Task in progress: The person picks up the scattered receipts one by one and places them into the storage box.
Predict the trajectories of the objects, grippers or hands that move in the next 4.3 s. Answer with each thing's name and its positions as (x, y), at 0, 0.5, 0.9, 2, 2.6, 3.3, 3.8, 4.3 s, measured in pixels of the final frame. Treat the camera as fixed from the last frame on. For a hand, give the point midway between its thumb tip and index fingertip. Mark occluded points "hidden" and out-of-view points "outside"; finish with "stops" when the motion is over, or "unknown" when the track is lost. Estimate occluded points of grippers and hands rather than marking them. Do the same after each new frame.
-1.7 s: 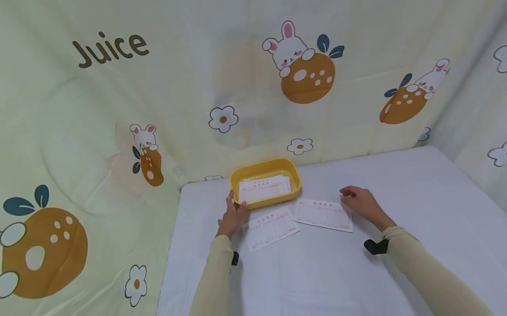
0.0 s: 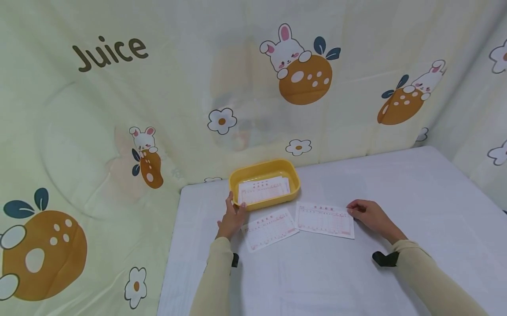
white receipt with red print: (325, 220) (323, 218) (314, 210) (267, 175) (258, 170) (261, 188) stops
right hand: (352, 209) (350, 207) (339, 196) (294, 161) (283, 157) (281, 160) (280, 163) (280, 173)

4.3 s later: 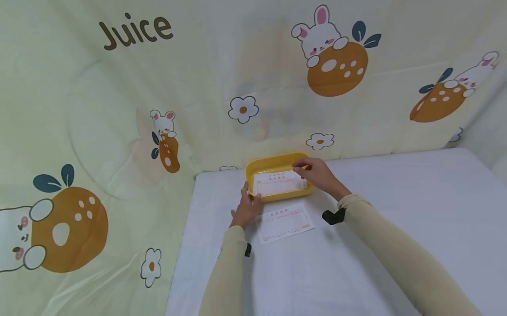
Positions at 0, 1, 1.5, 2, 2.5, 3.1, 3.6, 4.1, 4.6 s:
white receipt with red print: (285, 223) (285, 223) (284, 225) (287, 222) (291, 225) (299, 216) (293, 188) (282, 163) (276, 162)
right hand: (300, 168) (307, 203) (308, 208) (311, 207) (315, 208) (326, 200) (321, 174) (309, 150) (302, 149)

